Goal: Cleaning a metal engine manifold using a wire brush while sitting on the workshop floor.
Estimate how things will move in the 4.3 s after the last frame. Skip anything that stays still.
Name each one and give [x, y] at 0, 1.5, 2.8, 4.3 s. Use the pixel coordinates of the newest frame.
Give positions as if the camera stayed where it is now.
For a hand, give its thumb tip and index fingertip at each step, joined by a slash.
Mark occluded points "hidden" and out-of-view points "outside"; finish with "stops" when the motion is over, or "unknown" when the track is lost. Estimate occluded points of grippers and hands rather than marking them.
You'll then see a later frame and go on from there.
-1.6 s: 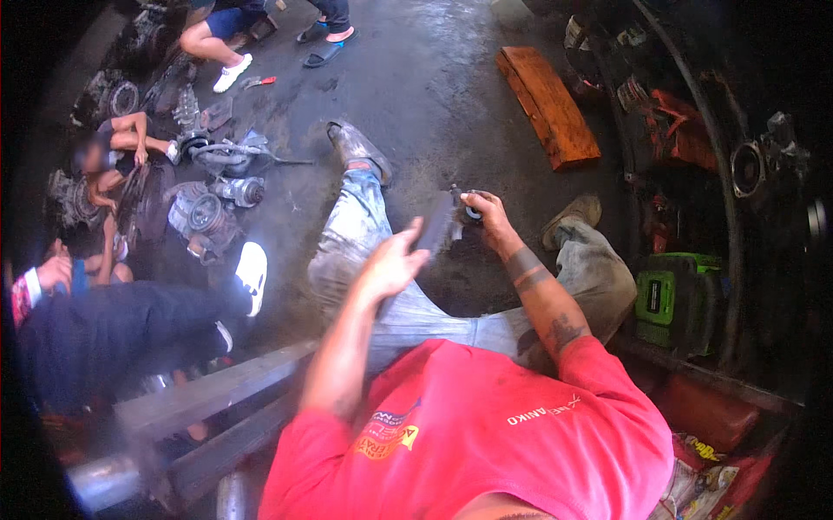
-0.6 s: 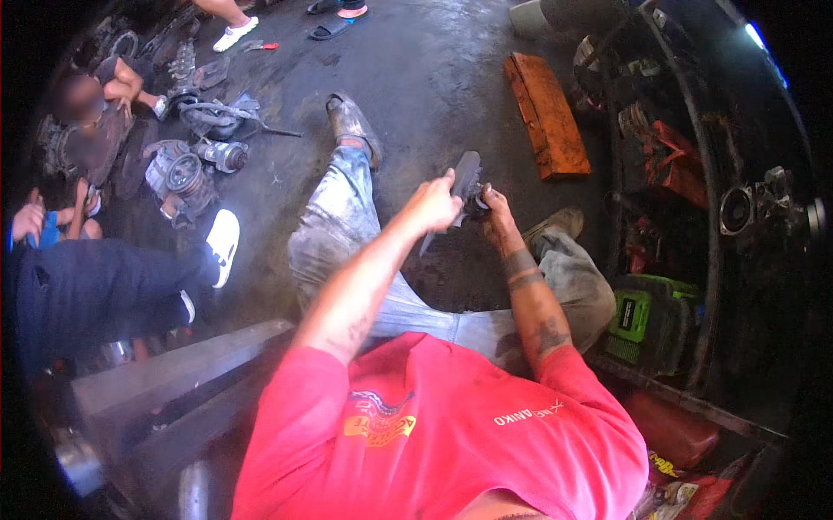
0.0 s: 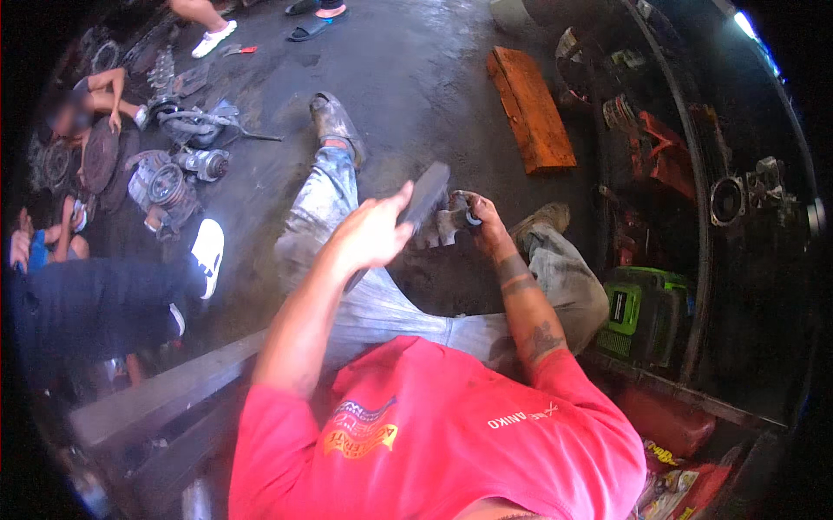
wire brush: [419, 204] [427, 225] [394, 213] [435, 213]
metal engine manifold: [450, 218] [444, 213] [422, 205] [457, 209]
left hand: [413, 225]/[409, 184] [426, 250]/[400, 208] [400, 246]/[372, 201] [432, 245]/[417, 200]
right hand: [473, 198]/[454, 194] [445, 198]/[441, 192] [431, 186]/[429, 189] [462, 186]/[451, 183]

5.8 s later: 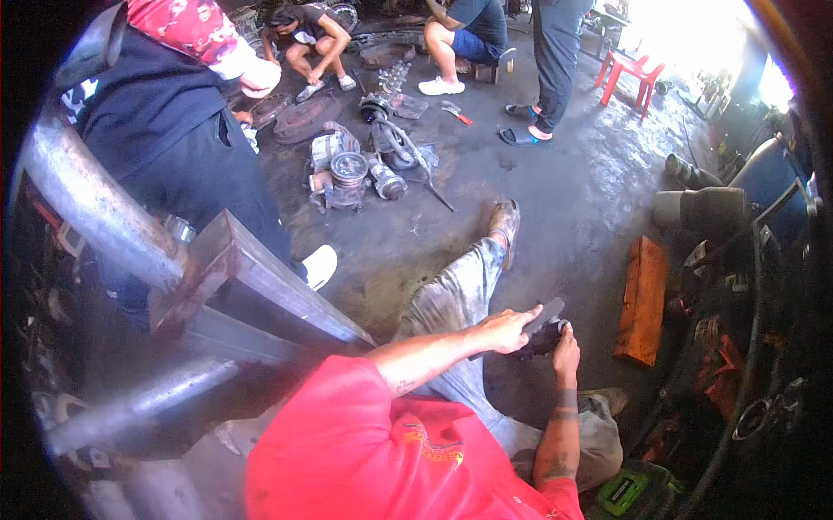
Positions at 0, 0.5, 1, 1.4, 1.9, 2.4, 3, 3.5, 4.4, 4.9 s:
wire brush: [540, 318] [536, 321] [527, 333] [532, 326] [533, 320] [536, 318] [543, 290] [535, 312] [542, 320] [525, 325]
left hand: [520, 336]/[536, 302] [523, 343]/[533, 305] [512, 355]/[523, 318] [524, 334]/[530, 304] [520, 336]/[520, 305] [522, 341]/[527, 306] [530, 307]/[538, 285] [515, 333]/[525, 309] [522, 335]/[533, 311] [511, 333]/[520, 307]
right hand: [566, 324]/[558, 329] [560, 324]/[552, 325] [542, 331]/[539, 331] [542, 328]/[538, 330] [545, 325]/[538, 336] [555, 322]/[545, 335] [544, 327]/[537, 341] [552, 324]/[543, 342] [551, 333]/[545, 345] [542, 334]/[537, 336]

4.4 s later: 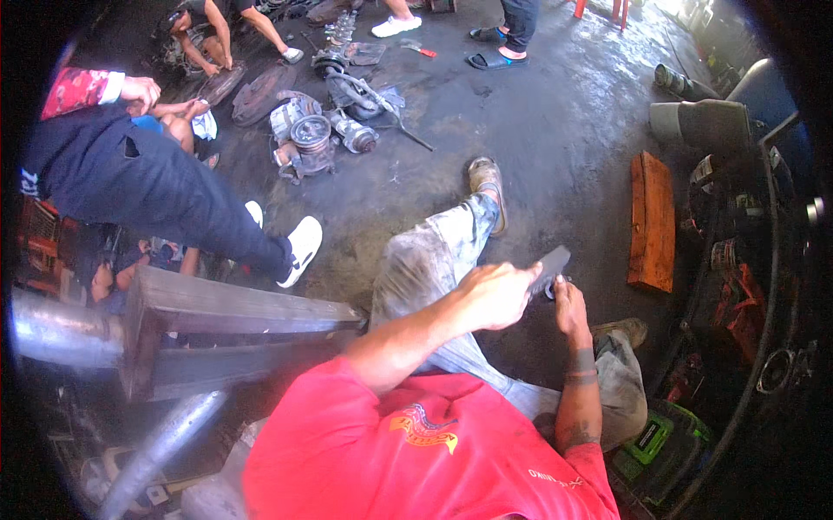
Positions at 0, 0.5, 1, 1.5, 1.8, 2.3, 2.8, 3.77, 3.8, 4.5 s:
wire brush: [545, 269] [526, 276] [542, 265] [506, 258] [521, 248] [518, 250] [522, 255] [527, 265] stops
left hand: [524, 289]/[534, 258] [512, 286]/[519, 255] [527, 283]/[533, 252] [520, 282]/[495, 243] [527, 279]/[508, 240] [526, 276]/[508, 242] [535, 285]/[513, 245] [535, 299]/[515, 257] stops
right hand: [558, 278]/[553, 289] [548, 280]/[544, 280] [553, 274]/[548, 280] [550, 283]/[554, 266] [556, 273]/[560, 260] [554, 267]/[566, 261] [559, 267]/[547, 269] [556, 267]/[570, 263] stops

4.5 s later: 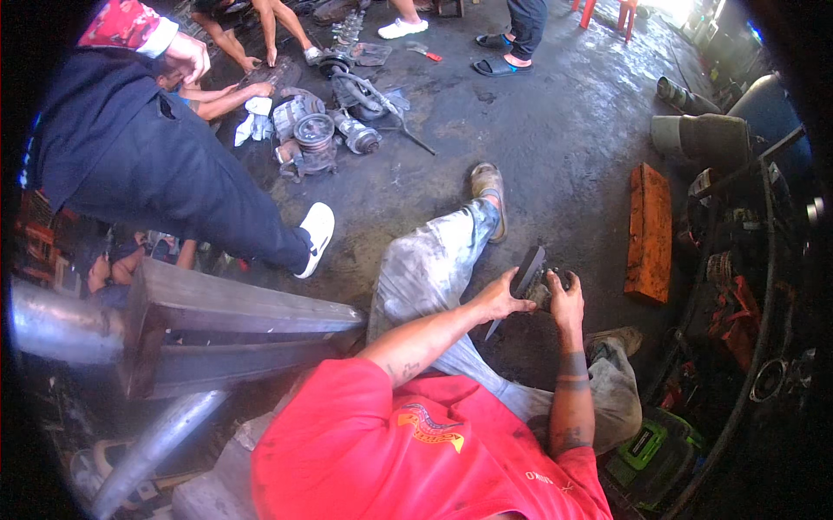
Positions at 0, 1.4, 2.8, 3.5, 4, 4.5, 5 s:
wire brush: [526, 276] [546, 304] [531, 301] [504, 274] stops
metal engine manifold: [544, 290] [563, 303] [558, 289] [525, 287] stops
left hand: [533, 308]/[512, 266] [534, 323]/[542, 300] [517, 330]/[520, 298] [502, 304]/[489, 277] stops
right hand: [552, 273]/[571, 272] [589, 298]/[586, 295] [583, 277]/[580, 283] [537, 285]/[543, 286] stops

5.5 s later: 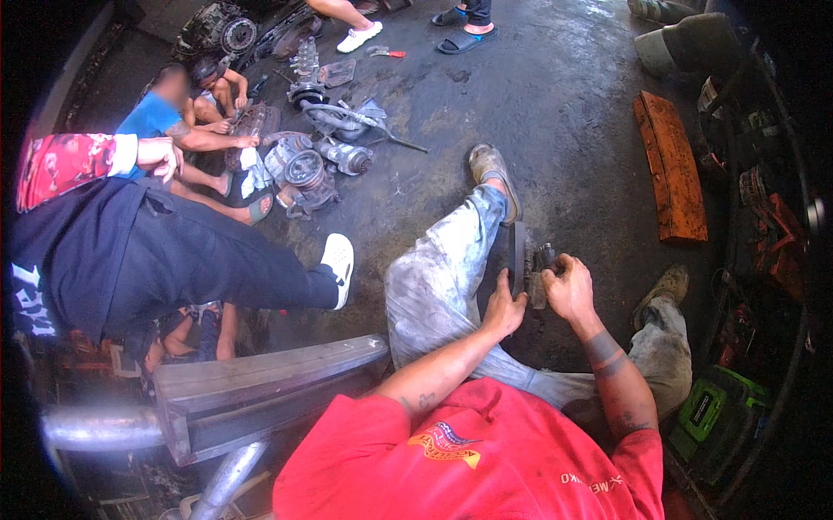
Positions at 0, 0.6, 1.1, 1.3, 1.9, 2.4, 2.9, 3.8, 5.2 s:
wire brush: [517, 261] [516, 262] [516, 262] [515, 262] [516, 261] [541, 265] [569, 238] [532, 257] [526, 257]
metal engine manifold: [540, 276] [540, 276] [541, 276] [541, 276] [542, 274] [564, 262] [582, 251] [559, 260] [550, 268]
left hand: [523, 294]/[501, 268] [522, 294]/[500, 268] [522, 294]/[501, 269] [522, 294]/[501, 269] [524, 292]/[501, 269] [540, 296]/[524, 273] [557, 259]/[549, 236] [533, 287]/[518, 266] [528, 277]/[523, 270]
right hand: [549, 272]/[558, 270] [549, 270]/[558, 268] [548, 267]/[560, 261] [549, 267]/[560, 262] [553, 261]/[561, 258] [579, 243]/[587, 240] [594, 234]/[599, 233] [577, 243]/[580, 242] [563, 253]/[574, 251]

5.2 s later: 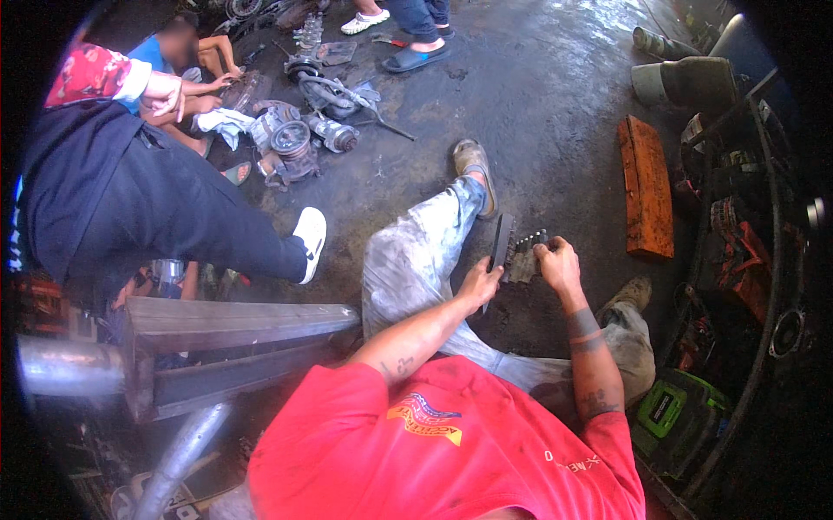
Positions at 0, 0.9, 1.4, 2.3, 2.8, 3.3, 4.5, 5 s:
wire brush: [500, 248] [499, 248] [499, 249] [500, 247] [534, 260] [520, 256] [533, 249] [530, 260]
metal engine manifold: [525, 259] [523, 260] [524, 260] [526, 258] [550, 252] [552, 254] [564, 264] [560, 262]
left hand: [501, 267]/[495, 261] [500, 266]/[498, 264] [500, 267]/[497, 265] [499, 266]/[495, 265] [528, 292]/[522, 263] [511, 277]/[509, 252] [524, 265]/[522, 254] [516, 277]/[515, 265]
right hand: [539, 245]/[548, 246] [538, 244]/[550, 243] [539, 242]/[550, 242] [543, 239]/[551, 240] [574, 236]/[570, 243] [578, 242]/[575, 245] [588, 256]/[588, 255] [598, 249]/[595, 256]

